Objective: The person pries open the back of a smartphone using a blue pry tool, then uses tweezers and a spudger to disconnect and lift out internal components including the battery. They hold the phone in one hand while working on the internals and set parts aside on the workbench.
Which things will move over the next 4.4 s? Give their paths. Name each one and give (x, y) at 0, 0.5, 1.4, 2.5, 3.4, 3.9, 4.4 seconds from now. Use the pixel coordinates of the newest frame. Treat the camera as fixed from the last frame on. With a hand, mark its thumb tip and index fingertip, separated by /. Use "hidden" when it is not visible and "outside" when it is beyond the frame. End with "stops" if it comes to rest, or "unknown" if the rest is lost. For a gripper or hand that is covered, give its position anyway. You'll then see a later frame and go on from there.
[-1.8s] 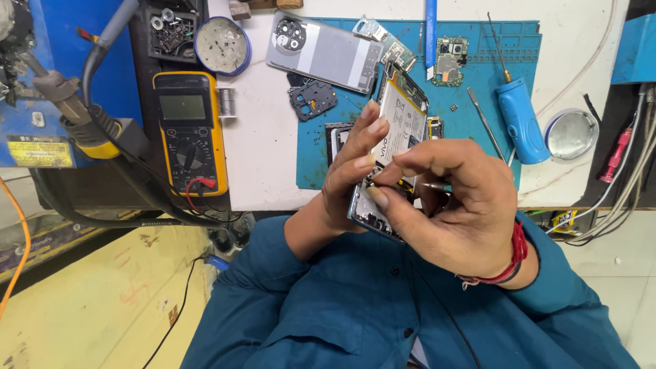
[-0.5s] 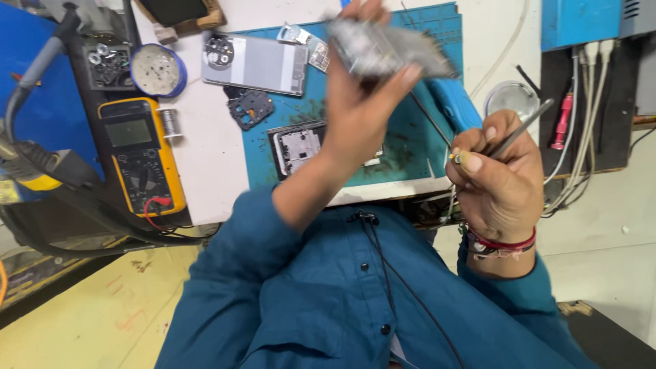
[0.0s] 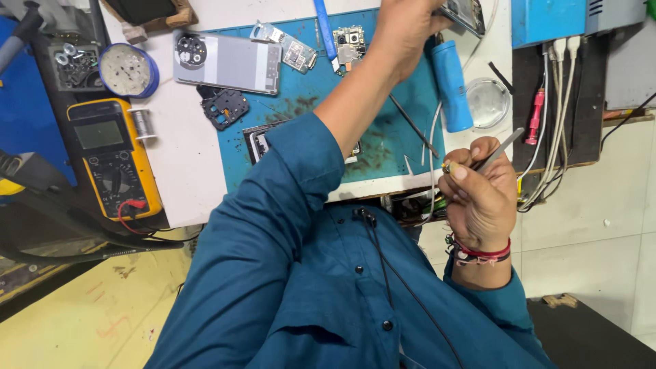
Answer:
phone chassis with white vivo battery: (413, 31) (462, 15) stops
metal tweezers: (498, 151) (482, 146) (351, 212) (296, 144) (332, 126) (315, 124) (341, 108)
small round vibration motor: (447, 168) (426, 149) (324, 188) hidden (284, 135) stops
right hand: (459, 171)/(478, 154) (438, 154)/(462, 148) (333, 194)/(341, 192) (294, 148)/(284, 133) (318, 129)/(325, 119) (304, 132)/(313, 119) (324, 113)/(335, 106)

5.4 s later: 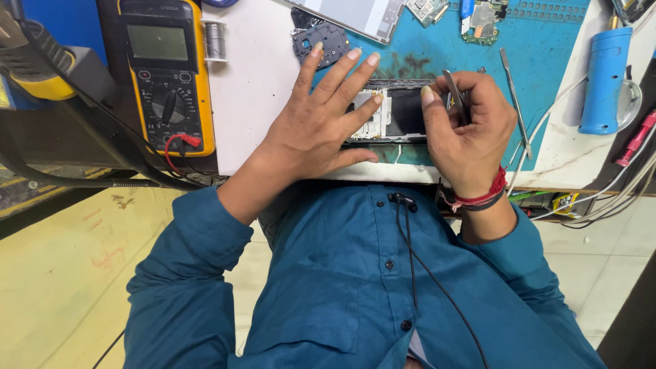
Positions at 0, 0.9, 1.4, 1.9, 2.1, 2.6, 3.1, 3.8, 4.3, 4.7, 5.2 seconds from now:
metal tweezers: (456, 97) (517, 106) (523, 114) (434, 124) (405, 133) (406, 133) (406, 133) (409, 152) (523, 61) (513, 62) (542, 63)
tiny black camera module: (482, 70) (482, 70) (482, 70) (482, 70) (482, 70) (482, 70) (482, 70) (482, 70) (482, 70) (482, 69) (419, 82)
left hand: (376, 161)/(372, 101) (362, 147)/(365, 133) (352, 150)/(359, 141) (366, 153)/(336, 75) (366, 152)/(337, 72) (369, 152)/(338, 71) (368, 152)/(339, 71) (355, 150)/(358, 121) (320, 116)/(309, 111) (347, 137)/(332, 97) (359, 143)/(338, 88)
right hand: (431, 90)/(445, 89) (486, 101)/(497, 100) (501, 94)/(503, 99) (428, 128)/(423, 114) (390, 135)/(393, 118) (385, 130)/(387, 118) (387, 128)/(388, 116) (389, 152)/(390, 141) (496, 68)/(509, 56) (484, 71)/(499, 63) (492, 65)/(517, 63)

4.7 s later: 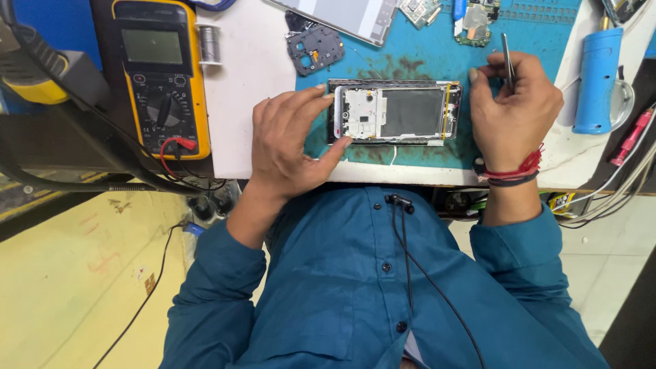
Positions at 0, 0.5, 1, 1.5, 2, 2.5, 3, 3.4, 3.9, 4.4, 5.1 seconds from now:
metal tweezers: (507, 64) (535, 64) (366, 85) (372, 98) (399, 112) (371, 145) (491, 127) (498, 120) (514, 16) (539, 16) (465, 60)
green phone motherboard: (477, 21) (477, 21) (477, 21) (477, 21) (477, 21) (477, 21) (477, 21) (477, 21) (478, 18) (481, 24) (396, 114)
tiny black camera module: (476, 71) (414, 83) (345, 97) hidden hidden hidden hidden hidden hidden hidden hidden
left hand: (343, 139)/(327, 100) (355, 145)/(333, 90) (361, 147)/(342, 92) (363, 148)/(343, 95) (363, 147)/(341, 91) (358, 146)/(339, 94) (363, 143)/(346, 111) (356, 145)/(341, 112) (355, 147)/(337, 96) (358, 146)/(337, 98) (376, 116)/(390, 116)
right hand: (479, 72)/(494, 64) (486, 66)/(510, 64) (360, 97)/(371, 84) (358, 102)/(370, 94) (402, 113)/(377, 92) (383, 142)/(359, 119) (457, 117)/(460, 112) (467, 114)/(469, 104) (466, 39)/outside (497, 25)/(508, 13) (421, 106)/(434, 81)

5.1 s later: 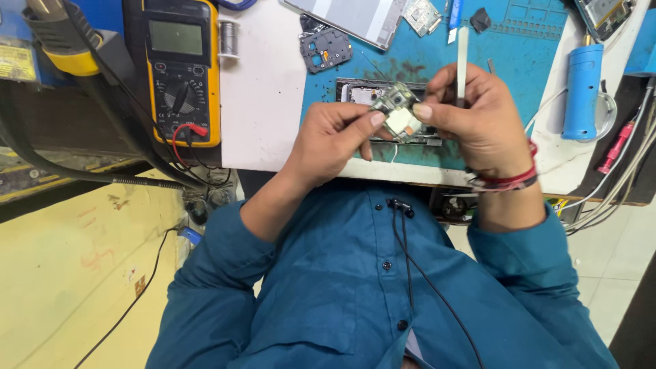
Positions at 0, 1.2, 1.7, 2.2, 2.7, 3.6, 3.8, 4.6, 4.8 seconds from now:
metal tweezers: (462, 68) (385, 71) (388, 71) (388, 72) (386, 74) (380, 84) (382, 85) (378, 85) (376, 84)
green phone motherboard: (399, 111) (368, 112) (368, 113) (368, 113) (368, 113) (363, 113) stops
left hand: (378, 117)/(391, 119) (360, 147)/(340, 84) (362, 147)/(344, 89) (361, 148)/(345, 90) (361, 148)/(345, 90) (358, 147)/(348, 109) (359, 146)/(352, 117) (354, 145)/(352, 113) (355, 144)/(354, 112)
right hand: (421, 109)/(433, 87) (371, 95)/(377, 87) (373, 94)/(378, 90) (372, 93)/(377, 89) (371, 96)/(376, 90) (364, 113)/(375, 81) (367, 105)/(377, 86) stops

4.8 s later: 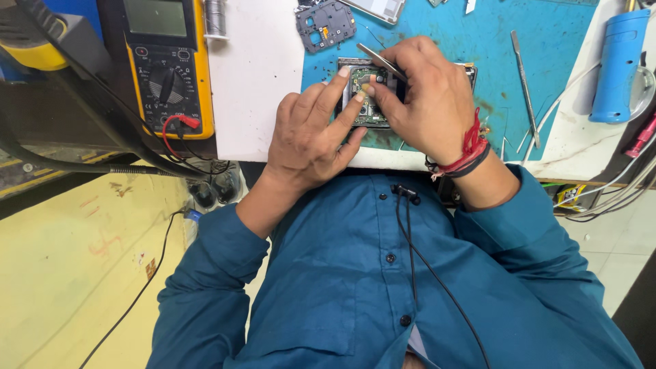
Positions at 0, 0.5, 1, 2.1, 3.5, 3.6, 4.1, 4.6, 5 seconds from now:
metal tweezers: (382, 63) (394, 60) (390, 64) (379, 154) (398, 116) (395, 113) (391, 105) (396, 119) (381, 126)
left hand: (360, 128)/(358, 94) (359, 130)/(357, 95) (361, 131)/(369, 96) (367, 131)/(372, 98) (350, 136)/(361, 122) (349, 135)/(360, 121) (350, 129)/(361, 121) (371, 139)/(367, 94) (373, 133)/(371, 85)
right hand: (372, 84)/(384, 62) (379, 88)/(393, 59) (380, 89)/(387, 59) (390, 152)/(375, 128) (388, 120)/(395, 110) (383, 118)/(391, 109) (385, 121)/(395, 106) (395, 115)/(391, 97) (386, 128)/(377, 91)

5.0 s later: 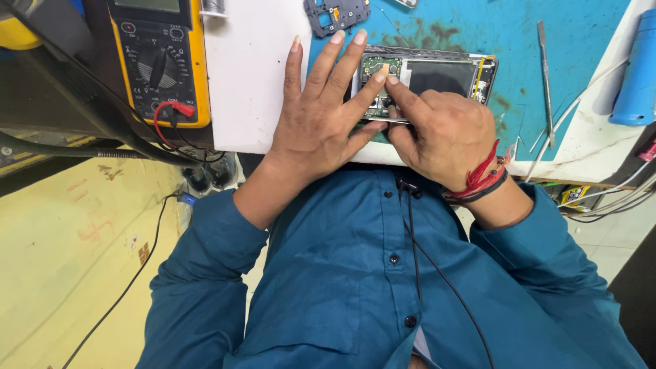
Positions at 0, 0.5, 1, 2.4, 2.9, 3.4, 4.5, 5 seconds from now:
phone chassis with white vivo battery: hidden hidden hidden hidden hidden hidden (384, 5) outside
metal tweezers: (390, 120) (387, 122) (413, 164) (523, 61) stops
thin metal spudger: (546, 84) (546, 84) (546, 84) (546, 84) (546, 84) (546, 84) (639, 86) (534, 128)
left hand: (379, 125)/(380, 73) (375, 127)/(377, 70) (376, 127)/(378, 74) (364, 128)/(365, 84) (369, 125)/(368, 75) (398, 121)/(398, 50) outside outside
right hand: (394, 121)/(387, 80) (391, 126)/(385, 82) (402, 149)/(408, 132) (578, 32)/(608, 6) unknown

